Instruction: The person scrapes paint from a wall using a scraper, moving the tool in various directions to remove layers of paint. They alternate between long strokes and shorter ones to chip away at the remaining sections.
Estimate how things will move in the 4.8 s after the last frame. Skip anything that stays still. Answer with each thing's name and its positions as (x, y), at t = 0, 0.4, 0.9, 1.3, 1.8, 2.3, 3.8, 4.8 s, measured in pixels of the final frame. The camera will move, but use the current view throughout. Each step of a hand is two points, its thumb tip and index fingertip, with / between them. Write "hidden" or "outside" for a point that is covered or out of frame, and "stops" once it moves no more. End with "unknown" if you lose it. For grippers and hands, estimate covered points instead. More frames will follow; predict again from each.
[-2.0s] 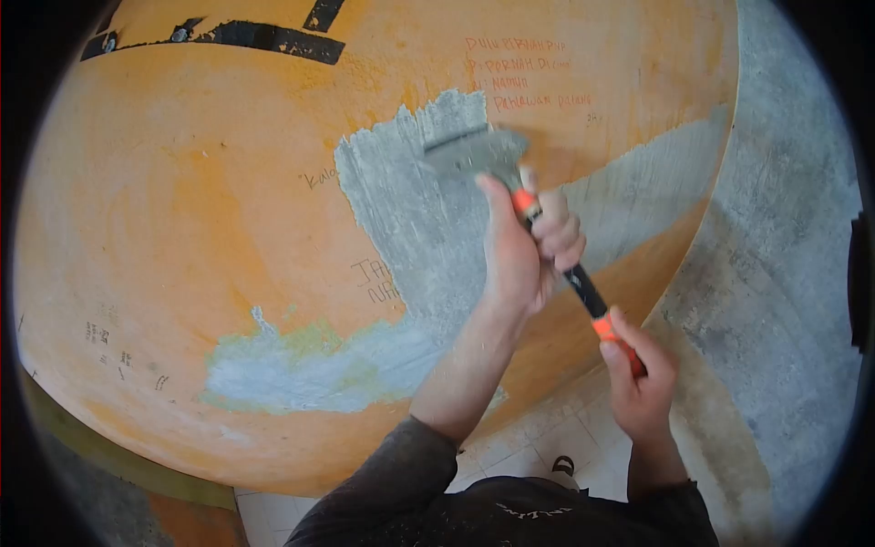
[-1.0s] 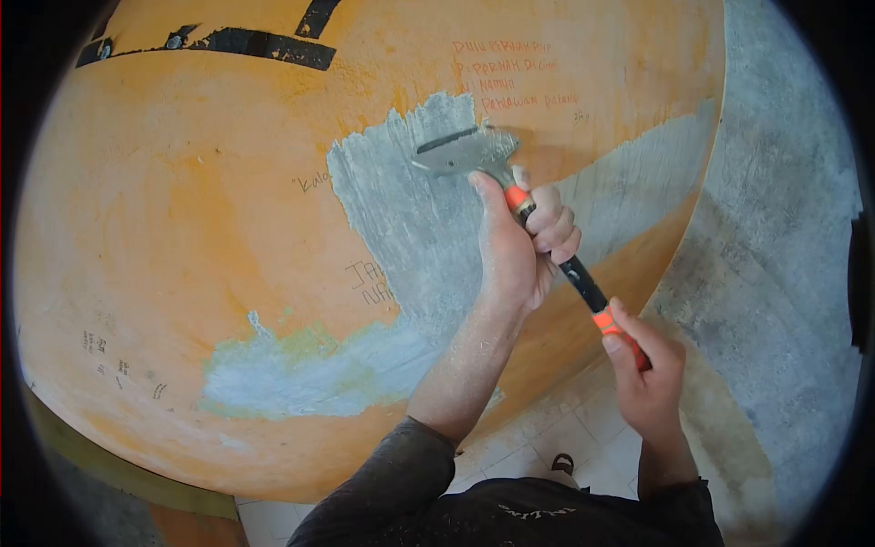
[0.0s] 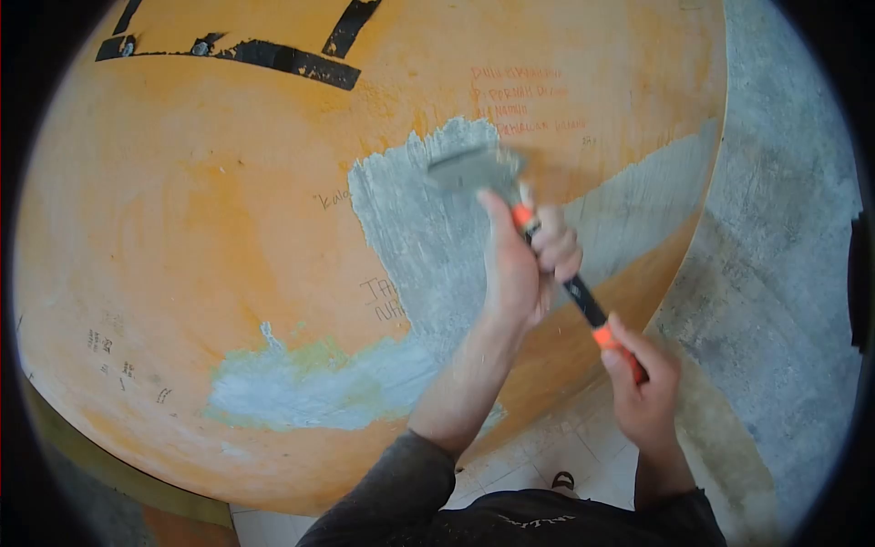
paint scraper with orange and black handle: (533, 232) (536, 229) (545, 360) (582, 318) (579, 287) (573, 283) (471, 376) (465, 376)
left hand: (476, 185)/(529, 195) (483, 185)/(537, 197) (521, 331)/(550, 340) (558, 290)/(581, 289) (570, 257)/(587, 260) (565, 254)/(583, 256) (448, 340)/(471, 341) (442, 328)/(469, 333)
right hand: (612, 351)/(614, 318) (609, 347)/(613, 315) (581, 428)/(576, 407) (630, 363)/(604, 378) (617, 341)/(585, 346) (613, 339)/(583, 343) (509, 427)/(481, 432) (506, 431)/(474, 436)

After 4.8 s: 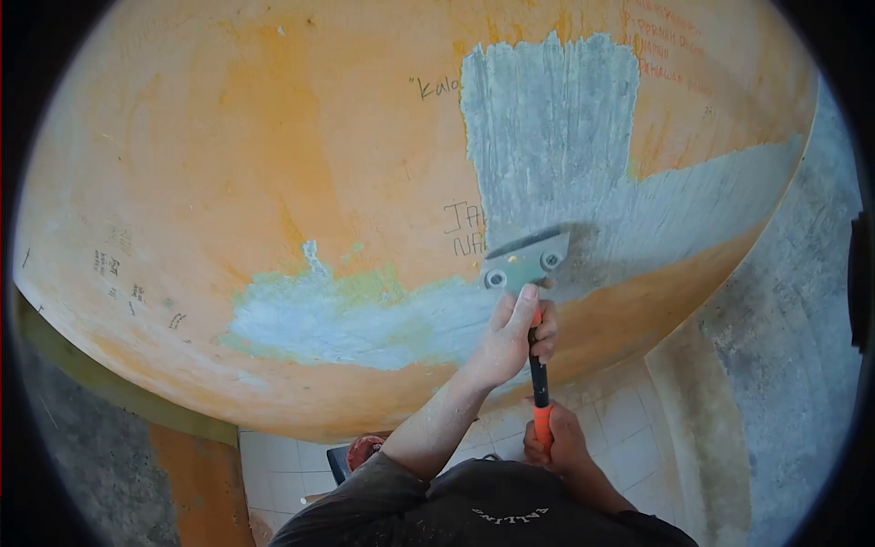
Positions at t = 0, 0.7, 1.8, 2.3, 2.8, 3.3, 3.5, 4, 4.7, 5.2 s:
paint scraper with orange and black handle: (535, 336) (538, 318) (541, 313) (542, 309) (547, 294) (553, 246) (541, 308) (551, 240) (553, 220) (548, 237)
left hand: (528, 278)/(552, 289) (529, 262)/(557, 274) (532, 249)/(560, 261) (529, 248)/(559, 254) (532, 222)/(562, 236) (527, 158)/(547, 254) (524, 236)/(563, 272) (533, 158)/(568, 180) (535, 116)/(568, 145) (530, 124)/(562, 161)
right hand: (560, 406)/(523, 403) (563, 396)/(524, 392) (570, 395)/(528, 391) (571, 393)/(530, 390) (579, 380)/(536, 377) (586, 356)/(538, 351) (572, 391)/(531, 391) (583, 375)/(527, 371) (585, 377)/(520, 374) (589, 388)/(516, 393)

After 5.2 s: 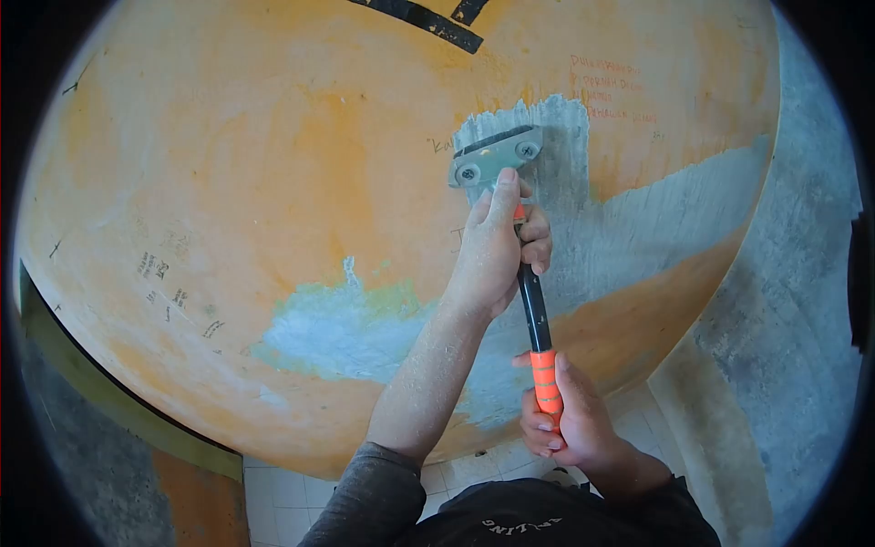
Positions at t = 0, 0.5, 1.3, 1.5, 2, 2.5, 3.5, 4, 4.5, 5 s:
paint scraper with orange and black handle: (522, 239) (523, 230) (542, 304) (544, 381) (551, 372) (542, 378) (531, 386) (525, 388) (524, 386) (533, 379)
left hand: (505, 167)/(528, 189) (510, 143)/(526, 167) (541, 253)/(546, 284) (534, 347)/(541, 362) (540, 336)/(547, 341) (531, 342)/(536, 348) (512, 342)/(528, 346) (516, 347)/(530, 354) (516, 343)/(526, 358) (522, 335)/(533, 351)
right hand: (568, 351)/(513, 365) (565, 326)/(507, 338) (566, 374)/(531, 379) (565, 424)/(547, 427) (570, 408)/(554, 410) (565, 413)/(551, 417) (548, 423)/(531, 433) (544, 423)/(526, 432) (539, 425)/(520, 433) (544, 427)/(531, 428)

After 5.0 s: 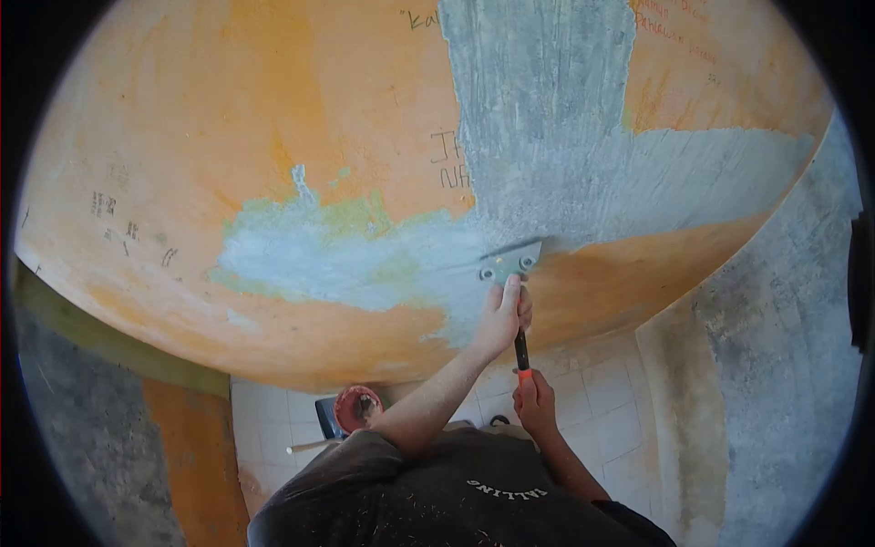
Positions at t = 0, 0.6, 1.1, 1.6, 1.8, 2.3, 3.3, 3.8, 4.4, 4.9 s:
paint scraper with orange and black handle: (520, 321) (525, 317) (521, 318) (522, 319) (521, 320) (525, 301) (524, 316) (523, 308) (520, 316) (520, 318)
left hand: (514, 271)/(524, 291) (522, 270)/(530, 286) (518, 271)/(526, 281) (520, 271)/(528, 282) (520, 275)/(527, 285) (525, 250)/(533, 265) (521, 267)/(529, 283) (521, 260)/(529, 275) (520, 267)/(527, 283) (518, 270)/(528, 285)
right hand: (525, 377)/(511, 374) (535, 370)/(528, 370) (527, 376)/(522, 377) (529, 377)/(523, 379) (529, 378)/(522, 380) (531, 368)/(525, 370) stops

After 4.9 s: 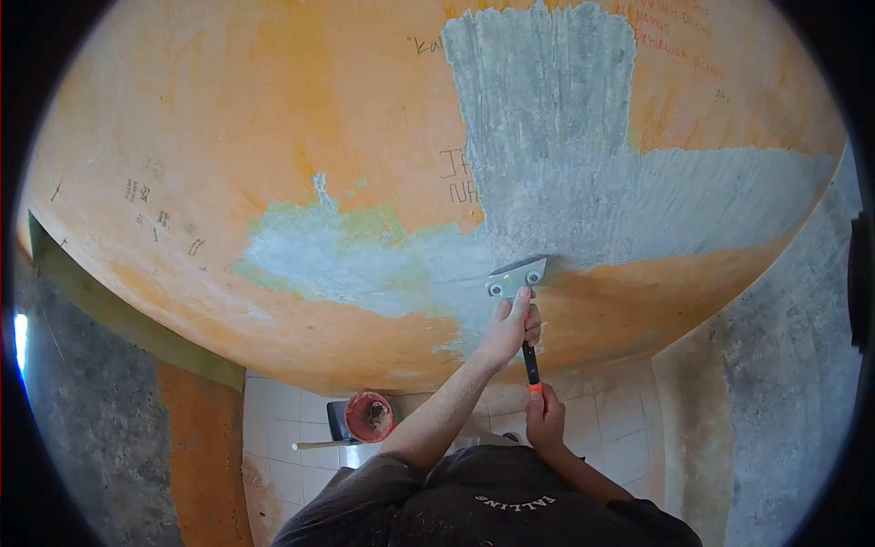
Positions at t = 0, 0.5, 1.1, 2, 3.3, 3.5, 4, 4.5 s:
left hand: (526, 285)/(535, 301) (526, 281)/(537, 293) (527, 269)/(539, 285) (519, 282)/(530, 295) (529, 277)/(537, 294) (532, 282)/(539, 298) (529, 276)/(538, 292) (528, 268)/(537, 286)

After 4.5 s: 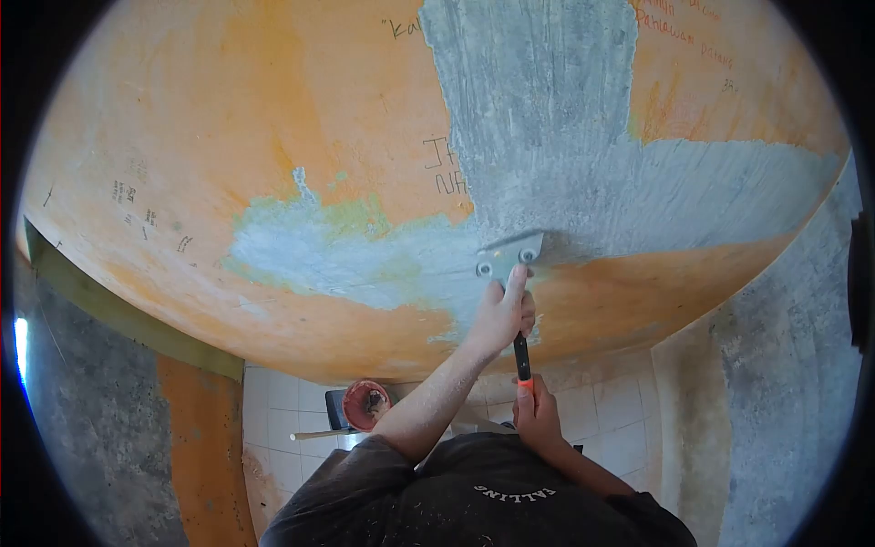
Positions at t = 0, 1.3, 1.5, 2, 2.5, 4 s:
paint scraper with orange and black handle: (520, 320) (525, 277) (520, 307) (524, 294) (523, 290) (521, 286)
left hand: (521, 262)/(531, 280) (522, 204)/(540, 236) (515, 245)/(534, 266) (519, 234)/(542, 252) (518, 223)/(538, 251) (510, 221)/(540, 242)
right hand: (521, 389)/(516, 386) (528, 356)/(525, 356) (523, 381)/(521, 382) (542, 389)/(528, 358) (538, 383)/(531, 350) (541, 385)/(536, 355)

